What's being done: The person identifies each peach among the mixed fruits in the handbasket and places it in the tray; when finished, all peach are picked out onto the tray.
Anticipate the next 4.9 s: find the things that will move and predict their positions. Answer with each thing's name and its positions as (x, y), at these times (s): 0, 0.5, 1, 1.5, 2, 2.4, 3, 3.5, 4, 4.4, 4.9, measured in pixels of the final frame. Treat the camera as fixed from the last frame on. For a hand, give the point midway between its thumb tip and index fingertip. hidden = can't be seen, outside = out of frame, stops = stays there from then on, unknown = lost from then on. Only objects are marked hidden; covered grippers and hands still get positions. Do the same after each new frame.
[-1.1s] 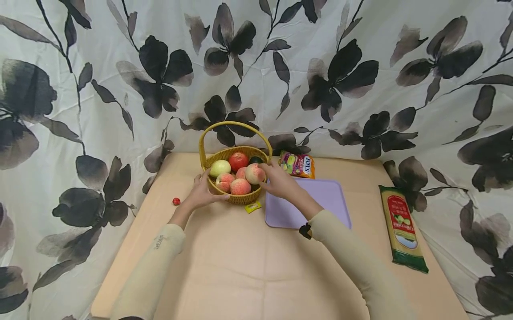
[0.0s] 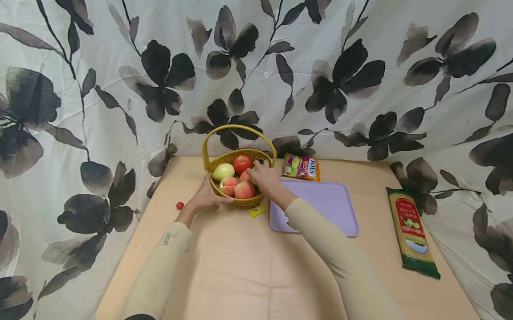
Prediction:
pink and yellow peach: (256, 178) (255, 175) (272, 185) (287, 202) (285, 211) (280, 215) stops
right hand: (250, 176) (252, 176) (270, 186) (285, 203) (280, 210) (276, 216) (275, 217) (274, 211) (249, 187) (245, 190) (244, 189)

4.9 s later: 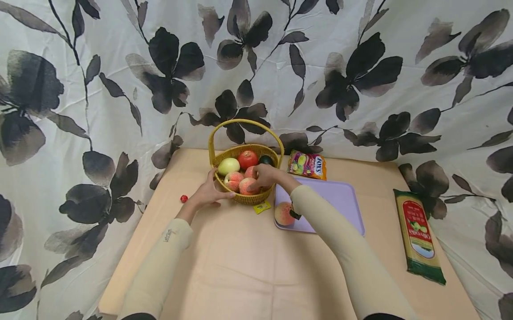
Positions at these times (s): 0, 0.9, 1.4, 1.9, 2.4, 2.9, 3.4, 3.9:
pink peach: (248, 187) (247, 185) (247, 186) (249, 184) (267, 180) (306, 197) (309, 211) (307, 218)
right hand: (250, 185) (243, 183) (244, 184) (245, 182) (264, 180) (302, 196) (305, 212) (303, 219)

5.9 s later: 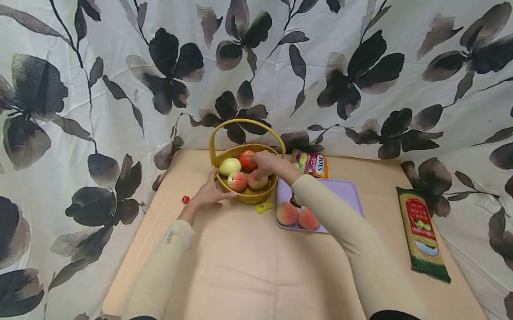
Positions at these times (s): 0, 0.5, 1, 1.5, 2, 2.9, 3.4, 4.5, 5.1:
pink peach: (257, 180) (256, 180) (258, 184) (258, 184) (257, 180) (311, 184) (334, 209) (334, 221) (334, 221)
right hand: (252, 174) (251, 177) (254, 184) (254, 186) (255, 180) (309, 186) (331, 210) (332, 223) (331, 223)

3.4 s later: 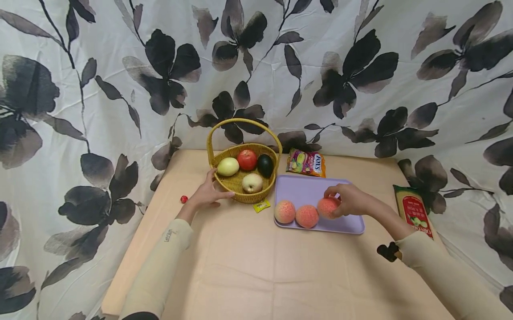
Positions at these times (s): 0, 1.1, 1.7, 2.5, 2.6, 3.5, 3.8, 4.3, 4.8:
pink peach: (329, 207) (329, 218) stops
right hand: (327, 208) (328, 221) (327, 221) (266, 177) (258, 175) (248, 177) (247, 182) (244, 187) (246, 183)

